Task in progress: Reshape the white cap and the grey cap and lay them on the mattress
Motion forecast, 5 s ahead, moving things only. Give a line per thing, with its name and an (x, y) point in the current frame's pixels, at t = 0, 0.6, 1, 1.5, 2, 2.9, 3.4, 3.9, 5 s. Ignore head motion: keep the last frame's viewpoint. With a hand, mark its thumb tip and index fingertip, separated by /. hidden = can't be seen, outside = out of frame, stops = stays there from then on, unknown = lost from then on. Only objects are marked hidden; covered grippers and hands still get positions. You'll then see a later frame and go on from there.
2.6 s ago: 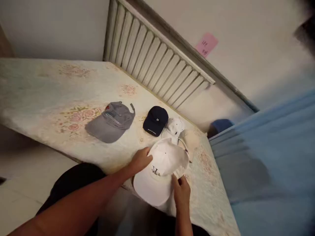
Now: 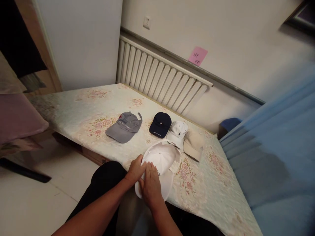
white cap with CK logo: (159, 167) (157, 168) (157, 170) (157, 171) (158, 172) (154, 173) (153, 173) (152, 171) (154, 171)
left hand: (144, 162)/(143, 163) (144, 162)/(143, 163) (144, 162)/(141, 164) (163, 170)/(166, 160) (166, 170)/(166, 159) (156, 161)/(157, 161) (154, 162)/(156, 161) (164, 168)/(166, 167) (169, 161)/(170, 165)
right hand: (142, 179)/(145, 164) (153, 183)/(156, 170) (167, 186)/(165, 185) (166, 188)/(164, 188) (162, 192)/(161, 188) (156, 197)/(154, 193) (158, 196)/(156, 192) (159, 196)/(156, 191) (158, 198)/(157, 188)

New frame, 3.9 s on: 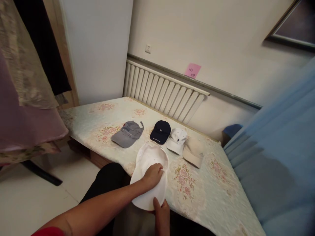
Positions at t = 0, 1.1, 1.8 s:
white cap with CK logo: (150, 174) (150, 171) (166, 180)
left hand: (160, 170)/(163, 170) (164, 162)/(164, 166) (162, 154)/(172, 161)
right hand: (155, 197)/(154, 194) (152, 195)/(153, 187) (176, 189)/(168, 181)

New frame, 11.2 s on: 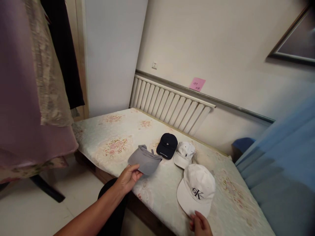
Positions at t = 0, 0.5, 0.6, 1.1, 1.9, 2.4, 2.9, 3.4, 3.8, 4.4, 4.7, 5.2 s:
grey cap: (144, 161) (160, 173) (161, 172) (172, 174) (153, 182) (153, 182) (156, 185) (153, 183) (150, 181) stops
left hand: (140, 166)/(140, 159) (162, 179)/(162, 171) (166, 179)/(166, 174) (158, 185)/(160, 179) (158, 183)/(160, 180) (158, 189)/(159, 183) (160, 187)/(158, 181) unknown

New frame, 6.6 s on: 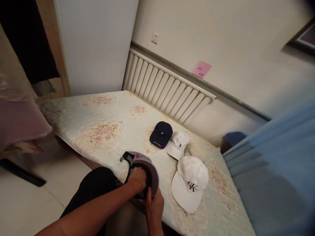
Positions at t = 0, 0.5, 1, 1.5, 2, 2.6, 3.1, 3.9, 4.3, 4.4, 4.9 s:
grey cap: (142, 172) (155, 167) (153, 170) (150, 171) (154, 169) (156, 168) (157, 168) (156, 171) stops
left hand: (145, 179)/(146, 175) (157, 171)/(157, 163) (151, 191)/(154, 186) (143, 187)/(143, 189) (143, 187)/(143, 188) (156, 191)/(156, 190) (158, 187)/(159, 188) (148, 188)/(147, 189) (138, 185)/(137, 186) (136, 185)/(135, 186) (130, 186)/(131, 187)
right hand: (152, 187)/(151, 184) (165, 175)/(161, 181) (163, 180)/(161, 183) (163, 184)/(161, 187) (162, 181)/(160, 187) (165, 181)/(162, 191) (166, 183)/(164, 188) (163, 184)/(163, 187) stops

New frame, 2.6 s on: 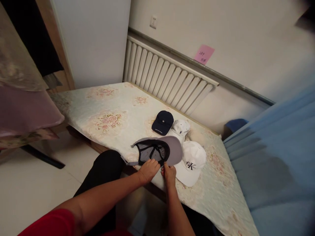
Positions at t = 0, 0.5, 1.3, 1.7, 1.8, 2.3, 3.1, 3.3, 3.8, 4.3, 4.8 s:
left hand: (157, 168)/(158, 169) (160, 166)/(160, 167) (151, 167)/(150, 167) (142, 164)/(141, 166) (140, 164)/(140, 165) (135, 165)/(136, 166) (130, 145)/(135, 144) (129, 146)/(137, 144) (133, 146)/(136, 147) (132, 152)/(135, 151) (132, 151)/(135, 151)
right hand: (165, 161)/(163, 169) (166, 163)/(165, 167) (164, 164)/(164, 166) (164, 164)/(164, 165) (164, 164)/(164, 165) (164, 164)/(164, 167) (163, 164)/(164, 167) (163, 164)/(164, 168) (164, 163)/(164, 166) (164, 154)/(165, 156) (156, 170)/(155, 167)

